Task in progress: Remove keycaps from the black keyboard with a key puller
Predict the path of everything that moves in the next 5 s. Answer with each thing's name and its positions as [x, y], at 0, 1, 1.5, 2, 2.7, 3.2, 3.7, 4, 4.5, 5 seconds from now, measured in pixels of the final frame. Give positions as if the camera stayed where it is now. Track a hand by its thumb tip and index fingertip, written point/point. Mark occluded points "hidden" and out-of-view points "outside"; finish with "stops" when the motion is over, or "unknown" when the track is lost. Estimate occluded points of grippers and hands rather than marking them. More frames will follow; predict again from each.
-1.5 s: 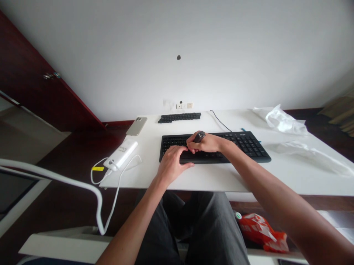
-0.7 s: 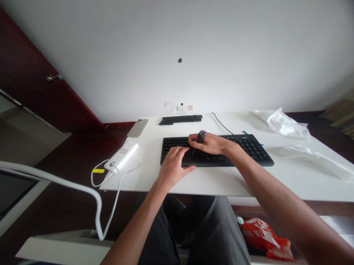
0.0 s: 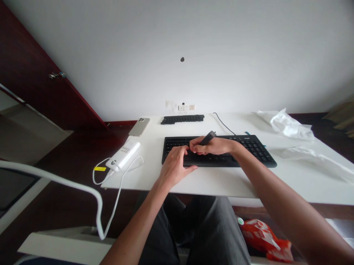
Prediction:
black key puller: [205, 141] [203, 142] [203, 144] [200, 147] [198, 142] [195, 140] [196, 141] [199, 136] [200, 138] [200, 135]
right hand: [191, 151]/[195, 155] [196, 147]/[193, 148] [196, 148]/[192, 150] [199, 152]/[191, 155] [185, 148]/[197, 155] [183, 147]/[196, 153] [187, 147]/[197, 151] [189, 141]/[193, 148] [187, 145]/[191, 153] [190, 147]/[196, 152]

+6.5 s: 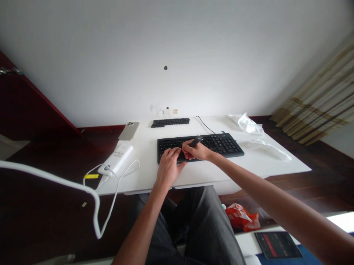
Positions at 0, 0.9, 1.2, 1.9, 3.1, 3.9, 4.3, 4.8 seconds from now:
black key puller: [194, 143] [189, 144] [190, 141] [187, 147] [187, 139] [194, 138] stops
left hand: [184, 162]/[183, 150] [185, 162]/[182, 151] [185, 161]/[182, 151] [184, 162]/[182, 151] [184, 161]/[181, 151] [186, 161]/[184, 149] [187, 153]/[186, 143] [185, 153]/[186, 143]
right hand: [183, 148]/[186, 152] [186, 149]/[191, 153] [187, 149]/[191, 155] [190, 149]/[187, 152] [185, 151]/[188, 154] [186, 149]/[188, 153] [182, 146]/[189, 152] [183, 146]/[189, 152]

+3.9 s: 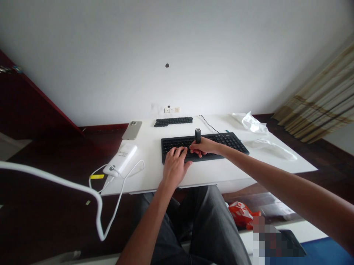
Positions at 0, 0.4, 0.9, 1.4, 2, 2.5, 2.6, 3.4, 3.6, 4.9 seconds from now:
black key puller: [198, 138] [198, 138] [200, 139] [203, 137] [201, 132] [199, 129] [202, 129] [197, 134] [198, 133] [185, 137]
left hand: [191, 161]/[189, 149] [191, 153]/[190, 143] [189, 153]/[190, 143] [190, 152]/[191, 143] [188, 146]/[188, 148] [184, 143]/[182, 143] [189, 149]/[184, 145] [193, 163]/[188, 151] [193, 163]/[188, 151] [187, 160]/[188, 153]
right hand: [191, 149]/[193, 153] [187, 146]/[194, 152] [187, 146]/[193, 152] [190, 142]/[195, 149] [190, 131]/[194, 141] [192, 125]/[189, 135] [194, 125]/[189, 135] [187, 137]/[190, 146] [187, 135]/[190, 145] [181, 145]/[189, 150]

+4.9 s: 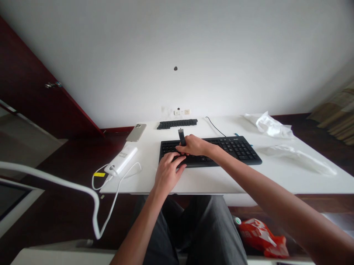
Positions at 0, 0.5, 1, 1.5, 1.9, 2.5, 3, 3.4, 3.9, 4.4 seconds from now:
black key puller: [183, 140] [192, 149] [196, 148] [200, 147] [203, 143] [215, 125] stops
black keycap: hidden hidden hidden hidden hidden [181, 155] [176, 130] [175, 131] stops
left hand: [184, 164]/[186, 157] [187, 170]/[186, 156] [188, 169]/[187, 154] [189, 169]/[189, 153] [188, 168]/[183, 149] [183, 156]/[186, 153] [174, 129]/[176, 130] stops
right hand: [178, 148]/[186, 154] [182, 149]/[187, 156] [183, 147]/[188, 156] [187, 143]/[193, 152] [190, 136]/[196, 145] [204, 121]/[206, 128] [202, 123]/[204, 131] stops

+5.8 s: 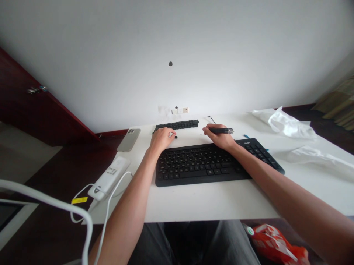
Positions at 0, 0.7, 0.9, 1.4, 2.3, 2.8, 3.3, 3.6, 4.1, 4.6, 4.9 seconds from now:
black keycap: [176, 137] [174, 137] [174, 137] [168, 133] stops
left hand: [173, 134]/[176, 135] [174, 140]/[175, 138] [174, 139]/[175, 138] [170, 136]/[170, 133] [170, 136]/[170, 130] [191, 141]/[190, 143] [202, 145]/[199, 146] [198, 139]/[197, 143] [195, 138]/[194, 142] stops

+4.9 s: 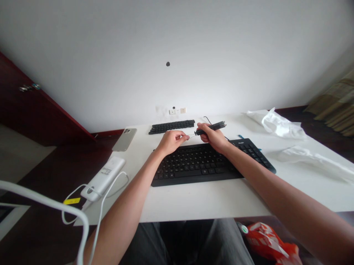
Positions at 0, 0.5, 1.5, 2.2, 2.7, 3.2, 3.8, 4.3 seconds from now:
black key puller: [210, 128] [211, 128] [209, 128] [199, 140] [199, 140] [198, 141] [197, 140] [195, 143]
left hand: [189, 136]/[187, 142] [190, 137]/[188, 143] [183, 141]/[182, 140] [195, 183]/[188, 167] [194, 182]/[187, 168] [196, 183]/[187, 167] [196, 183]/[187, 167] [194, 181]/[187, 163]
right hand: [198, 123]/[199, 131] [198, 122]/[200, 131] [197, 123]/[199, 135] [186, 140]/[193, 149] [186, 141]/[193, 150] [185, 141]/[192, 150] [185, 143]/[193, 151] [182, 147]/[193, 155]

